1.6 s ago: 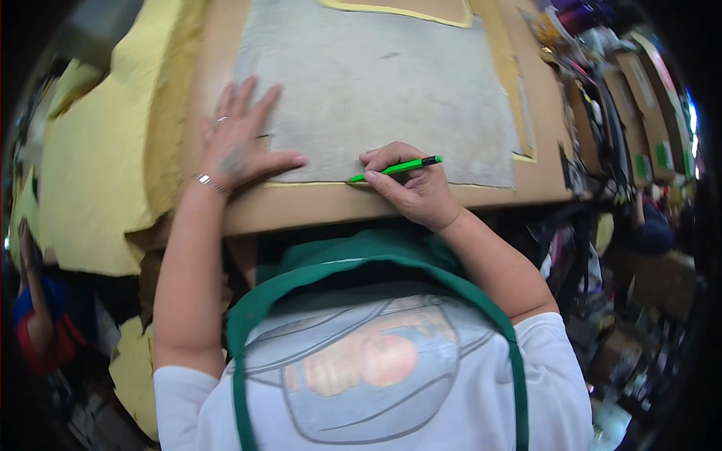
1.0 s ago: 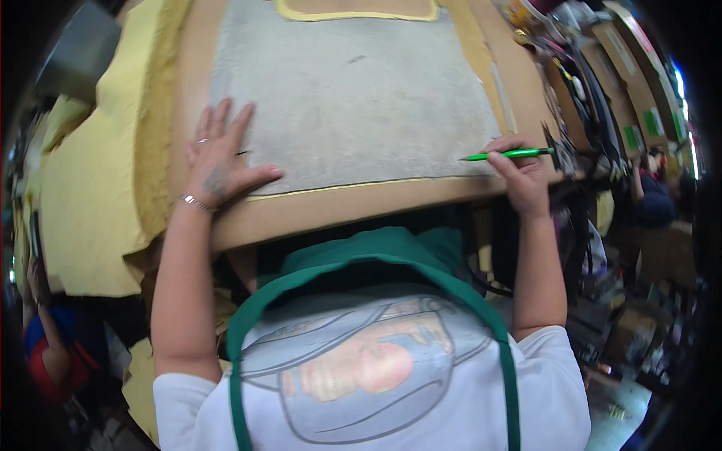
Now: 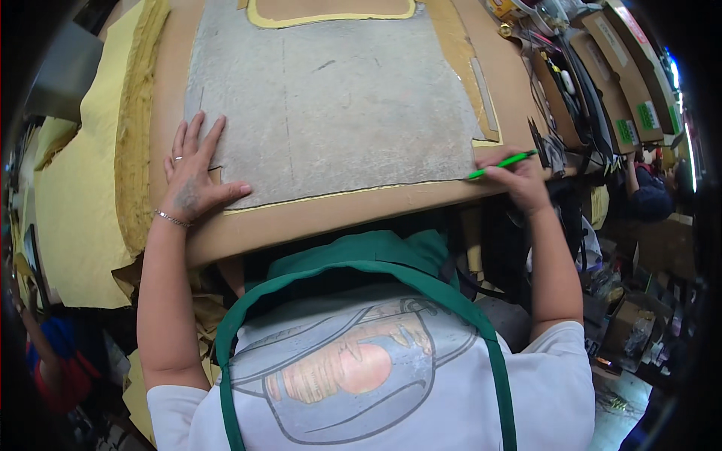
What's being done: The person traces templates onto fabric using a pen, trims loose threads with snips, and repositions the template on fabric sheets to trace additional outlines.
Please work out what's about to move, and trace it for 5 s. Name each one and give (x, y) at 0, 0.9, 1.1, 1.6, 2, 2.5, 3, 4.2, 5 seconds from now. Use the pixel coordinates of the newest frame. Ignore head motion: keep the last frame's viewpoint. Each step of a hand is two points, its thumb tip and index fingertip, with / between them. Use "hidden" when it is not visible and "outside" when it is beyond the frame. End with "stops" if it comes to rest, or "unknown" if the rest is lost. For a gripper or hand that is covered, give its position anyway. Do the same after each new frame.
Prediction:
green pen: (502, 163) (502, 140) (501, 140) (502, 146) (504, 144) (529, 156) (507, 139) (550, 149) (473, 84)
left hand: (246, 195)/(221, 120) (452, 157)/(462, 143) (453, 155)/(463, 140) (452, 156)/(463, 140) (452, 155)/(462, 140) (452, 157)/(466, 132) unknown
right hand: (488, 170)/(491, 165) (483, 134)/(488, 135) (481, 134)/(486, 134) (483, 136)/(488, 136) (485, 136)/(488, 137) (521, 146)/(518, 145) (491, 133)/(490, 133) (541, 140)/(541, 139) (471, 75)/(467, 77)

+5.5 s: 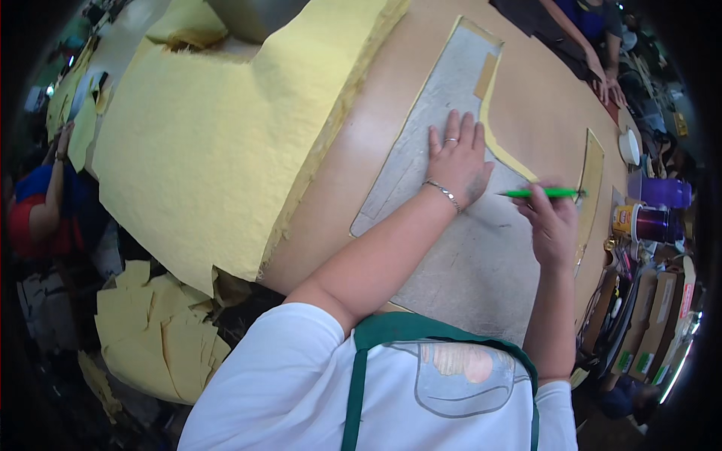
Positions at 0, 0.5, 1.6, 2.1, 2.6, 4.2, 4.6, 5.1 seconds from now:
green pen: (541, 193) (389, 154) (480, 8) (402, 128) (389, 167) (552, 75) (407, 104) (440, 58)
left hand: (489, 164)/(477, 124) (495, 171)/(485, 124) (494, 177)/(483, 133) (492, 171)/(480, 129) (490, 170)/(484, 125) (494, 91)/(479, 66) (510, 95)/(482, 61) (499, 99)/(477, 65)
right hand: (532, 191)/(529, 188) (372, 174)/(386, 164) (473, 6)/(474, 7) (395, 128)/(404, 121) (374, 185)/(386, 179) (533, 67)/(531, 71) (396, 127)/(405, 118) (431, 72)/(436, 68)

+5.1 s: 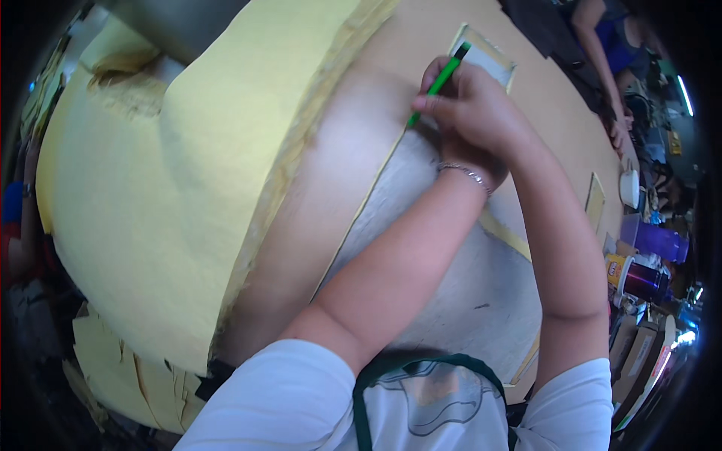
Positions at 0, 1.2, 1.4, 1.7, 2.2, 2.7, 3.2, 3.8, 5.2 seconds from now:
green pen: (439, 83) (501, 17) (503, 17) (529, 35) (556, 75) (532, 88) (482, 242) (555, 271) (565, 278)
left hand: (505, 138)/(484, 90) (502, 84)/(486, 54) (504, 84)/(488, 55) (503, 82)/(485, 52) (491, 79)/(485, 53) (489, 79)/(484, 53) (485, 76)/(478, 49) (482, 73)/(476, 47) (492, 78)/(479, 47)
right hand: (422, 104)/(431, 97) (482, 8)/(486, 14) (482, 10)/(486, 15) (506, 30)/(512, 36) (540, 62)/(541, 67) (516, 83)/(523, 83) (476, 234)/(488, 228) (542, 259)/(545, 260) (549, 273)/(551, 273)

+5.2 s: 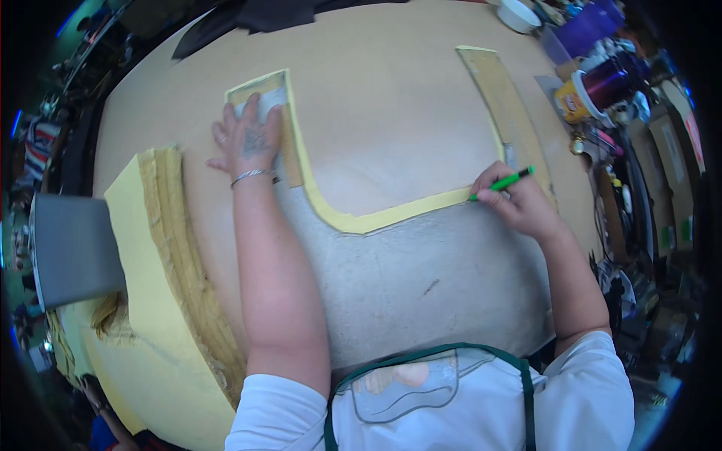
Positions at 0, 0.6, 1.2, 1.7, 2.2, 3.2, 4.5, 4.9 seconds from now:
green pen: (502, 184) (527, 120) (526, 119) (522, 122) (516, 115) (509, 116) (480, 155) (445, 185)
yellow U-shaped fabric sheet: (408, 211) (408, 211) (424, 197) (416, 197) (417, 190) (412, 187) (428, 205) (428, 205)
left hand: (280, 108)/(255, 96) (379, 105)/(376, 91) (456, 89)/(448, 69) (451, 83)/(437, 58) (448, 92)/(440, 71) (453, 95)/(443, 60) (541, 236)/(544, 198) (543, 237)/(548, 198)
right hand: (479, 198)/(483, 194) (524, 132)/(526, 133) (522, 131)/(524, 130) (523, 131)/(523, 132) (519, 127)/(518, 126) (520, 133)/(514, 129) (462, 158)/(454, 175) (432, 207)/(434, 201)

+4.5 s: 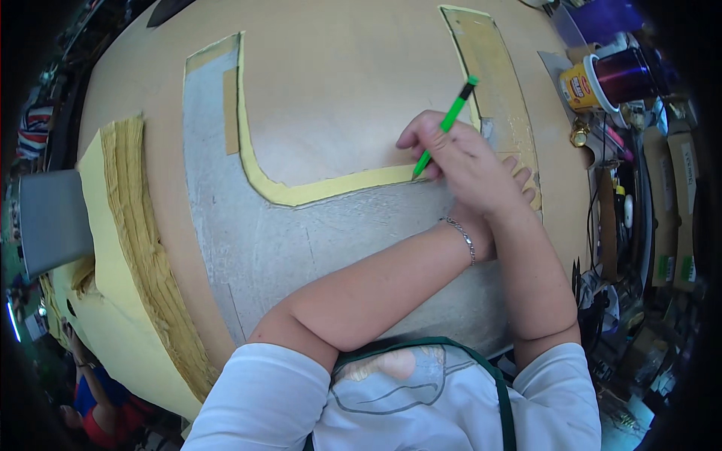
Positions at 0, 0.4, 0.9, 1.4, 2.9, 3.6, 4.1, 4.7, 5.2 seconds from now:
green pen: (446, 126) (402, 157) (497, 70) outside (458, 3) (471, 8) (517, 31) (552, 124) (556, 165)
left hand: (521, 232)/(532, 189) (523, 234)/(537, 191) (520, 232)/(534, 192) (522, 234)/(534, 195) (517, 227)/(529, 198) (485, 64)/(465, 25) (492, 73)/(467, 26) (495, 93)/(475, 28) (508, 220)/(508, 168)
right hand: (420, 127)/(413, 147) (382, 181)/(387, 174) (485, 93)/(491, 91) outside outside outside (513, 19)/(515, 22) (537, 119)/(538, 120) (543, 172)/(547, 176)

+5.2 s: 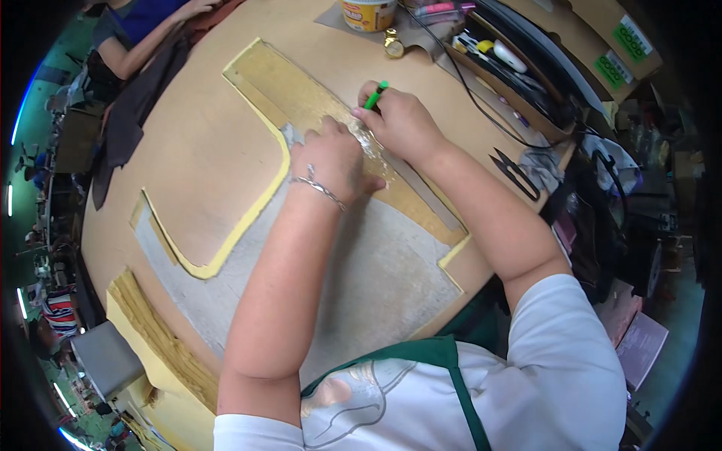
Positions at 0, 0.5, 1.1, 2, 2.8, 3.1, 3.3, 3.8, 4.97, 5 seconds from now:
green pen: (373, 98) (373, 87) (382, 103) (483, 180) (380, 107) (512, 211) (489, 173) (430, 161) (483, 173) (484, 173)
grey U-shaped template: (333, 288) (333, 288) (333, 288) (333, 288) (333, 288) (333, 288) (333, 288) (293, 286) (335, 251) (335, 251)
yellow U-shaped fabric sheet: (246, 222) (246, 222) (246, 222) (246, 222) (246, 222) (246, 222) (246, 222) (246, 222) (274, 199) (275, 199)
left hand: (372, 180)/(338, 140) (379, 183)/(340, 139) (377, 186)/(338, 140) (425, 243)/(424, 206) (436, 248)/(434, 212) (423, 241)/(418, 205) (328, 270)/(297, 248) (222, 342)/(209, 341) (236, 340)/(231, 338) (235, 341)/(232, 338)
right hand: (363, 117)/(376, 113) (359, 108)/(368, 102) (376, 128)/(384, 121) (463, 192)/(466, 190) (376, 131)/(384, 120) (488, 229)/(491, 218) (484, 195)/(477, 188) (426, 179)/(439, 171) (472, 188)/(484, 168) (472, 188)/(485, 168)

